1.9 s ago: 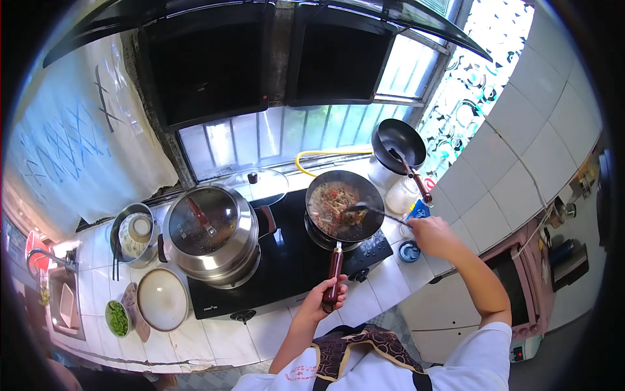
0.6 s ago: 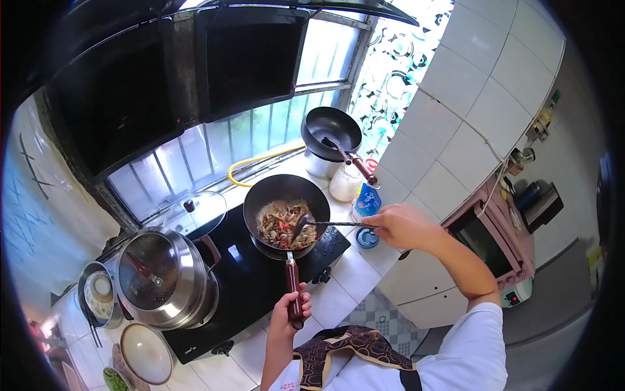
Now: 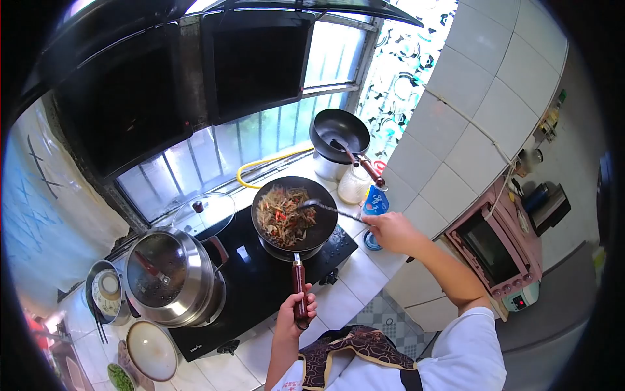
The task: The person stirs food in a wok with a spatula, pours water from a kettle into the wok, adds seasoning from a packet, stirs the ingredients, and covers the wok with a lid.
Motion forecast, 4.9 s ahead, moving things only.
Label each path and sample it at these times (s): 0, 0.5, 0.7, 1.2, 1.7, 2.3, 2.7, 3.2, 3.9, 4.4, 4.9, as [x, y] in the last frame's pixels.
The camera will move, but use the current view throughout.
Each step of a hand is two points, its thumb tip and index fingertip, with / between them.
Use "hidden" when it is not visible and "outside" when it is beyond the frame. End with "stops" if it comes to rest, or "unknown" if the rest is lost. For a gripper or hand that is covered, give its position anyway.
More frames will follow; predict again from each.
long steel ladle: [336, 211] [320, 218] [331, 206] [321, 224] [340, 225] [320, 221] [326, 213] [318, 194] [351, 216] [318, 232] [334, 198]
left hand: [300, 295]/[310, 287] [300, 294]/[310, 287] [300, 294]/[309, 286] [300, 294]/[309, 287] [300, 294]/[309, 287] [304, 293]/[312, 286] [304, 294]/[313, 286] [304, 293]/[313, 286] [305, 293]/[313, 286] [309, 292]/[317, 285] [317, 295]/[320, 283]
right hand: [374, 231]/[366, 225] [354, 235]/[342, 233] [368, 220]/[358, 215] [363, 228]/[353, 220] [374, 228]/[372, 226] [364, 228]/[360, 226] [351, 232]/[348, 235] [347, 208]/[340, 206] [398, 212]/[383, 208] [362, 234]/[361, 234] [358, 223]/[356, 222]

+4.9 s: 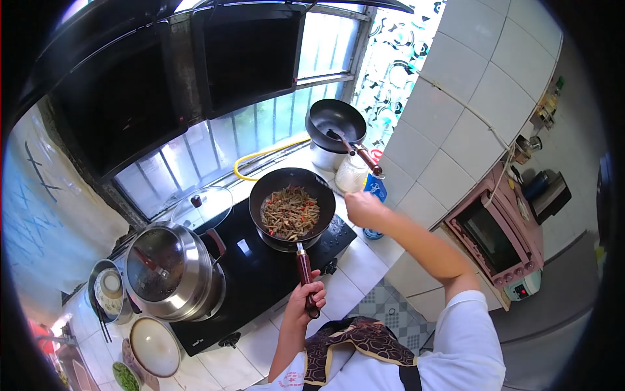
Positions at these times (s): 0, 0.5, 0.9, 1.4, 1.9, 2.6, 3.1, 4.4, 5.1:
long steel ladle: [330, 187] [312, 210] [316, 224] [316, 224] [312, 224] [301, 243] [306, 242] [313, 234] [287, 234]
blue seasoning pouch: [375, 189] [375, 189] [375, 189] [372, 190] [377, 174] [330, 196] [335, 196] [343, 198] [375, 181]
left hand: [315, 285]/[318, 273] [312, 285]/[316, 274] [308, 284]/[310, 277] [329, 261]/[323, 255] [342, 244]/[336, 244] [299, 278]/[311, 290] [307, 276]/[319, 289] [314, 271]/[330, 281] [305, 266]/[302, 265]
right hand: [354, 211]/[353, 210] [340, 235]/[334, 222] [361, 223]/[366, 220] [369, 208]/[374, 209] [381, 190]/[383, 190] [348, 200]/[344, 200] [349, 203]/[350, 203] [351, 204]/[357, 205] [374, 198]/[373, 200]

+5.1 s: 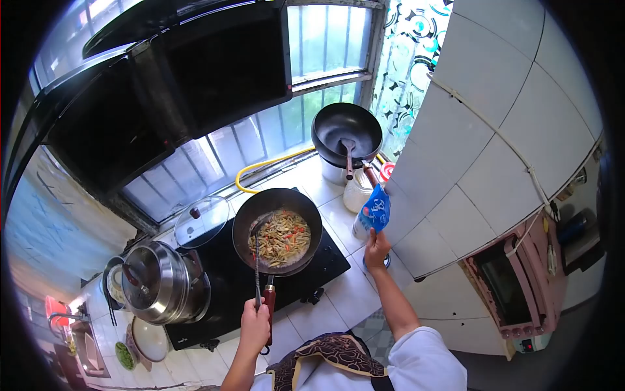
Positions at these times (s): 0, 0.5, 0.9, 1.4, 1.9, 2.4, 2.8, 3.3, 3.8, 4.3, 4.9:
long steel ladle: [257, 268] [278, 269] [281, 275] [288, 266] [312, 248] [287, 263] [302, 252] [299, 234] [300, 259] [280, 251] [309, 278]
blue seasoning pouch: [373, 212] [371, 217] [358, 228] stops
left hand: [264, 305]/[265, 302] [298, 315]/[294, 300] [302, 322]/[305, 306] [256, 319]/[251, 304] [268, 320]/[277, 311] [270, 321]/[278, 312] [271, 320]/[279, 310] [271, 319]/[278, 310] [273, 319]/[279, 310] [272, 317]/[277, 308] [276, 320]/[282, 308]
right hand: [373, 230]/[372, 231] [374, 236]/[375, 232] [322, 276]/[326, 273] [309, 303]/[316, 286] [343, 267]/[343, 262] [304, 278]/[310, 279] [330, 286]/[335, 276] [327, 253]/[330, 250] [346, 281]/[339, 266] [314, 269]/[310, 257] [353, 290]/[353, 279]

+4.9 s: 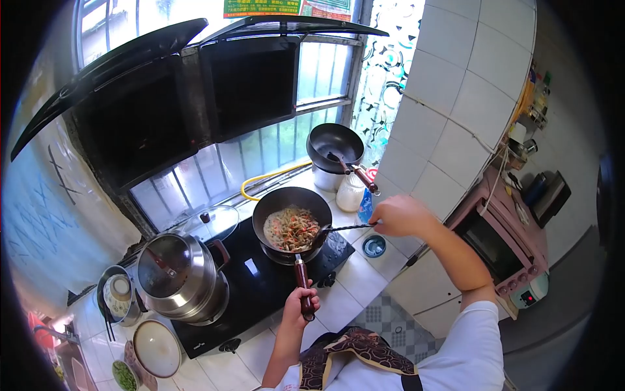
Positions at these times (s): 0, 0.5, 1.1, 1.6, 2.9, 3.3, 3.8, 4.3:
long steel ladle: [344, 228] [331, 199] [311, 239] [321, 223] [301, 218] [337, 219] [321, 223] [290, 218]
right hand: [379, 229]/[376, 224] [356, 216]/[359, 213] [328, 243]/[324, 248] [349, 241]/[349, 239] [332, 223]/[326, 218] [375, 220]/[364, 215] [352, 218]/[351, 218] [317, 202]/[325, 206]

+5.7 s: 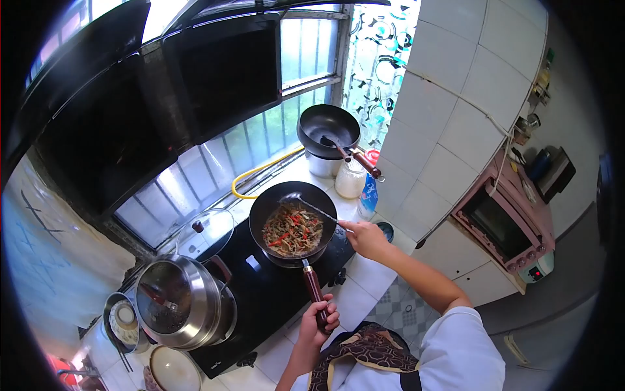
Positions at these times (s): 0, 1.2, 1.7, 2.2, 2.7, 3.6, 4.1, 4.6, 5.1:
long steel ladle: [318, 211] [320, 241] [320, 241] [320, 241] [320, 241] [319, 241] [313, 239] [308, 230] [336, 227]
left hand: [323, 303]/[331, 298] [303, 305]/[321, 302] [332, 314]/[341, 312] [404, 306]/[405, 301] [407, 304]/[409, 291] [332, 301]/[313, 288] [317, 297]/[314, 289] [320, 296]/[327, 289] [320, 295]/[326, 292]
right hand: [348, 235]/[342, 224] [388, 262]/[390, 256] [385, 293]/[383, 287] [386, 320]/[377, 316] [411, 287]/[407, 288] [351, 285]/[347, 280] [343, 273]/[347, 250] [333, 254]/[330, 242] [384, 241]/[376, 234]

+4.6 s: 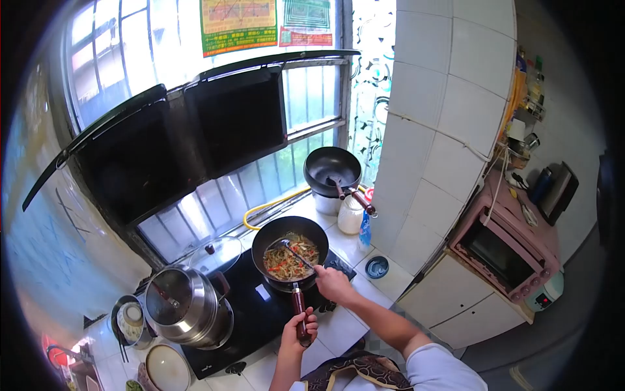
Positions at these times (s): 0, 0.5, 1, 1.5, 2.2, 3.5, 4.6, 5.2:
long steel ladle: [303, 259] [323, 256] [306, 277] [329, 243] [308, 253] [333, 263] stops
right hand: [319, 280]/[318, 269] [357, 268]/[352, 262] [335, 288]/[332, 292] [342, 259]/[340, 257] [329, 268]/[323, 257] [341, 286]/[339, 293] stops

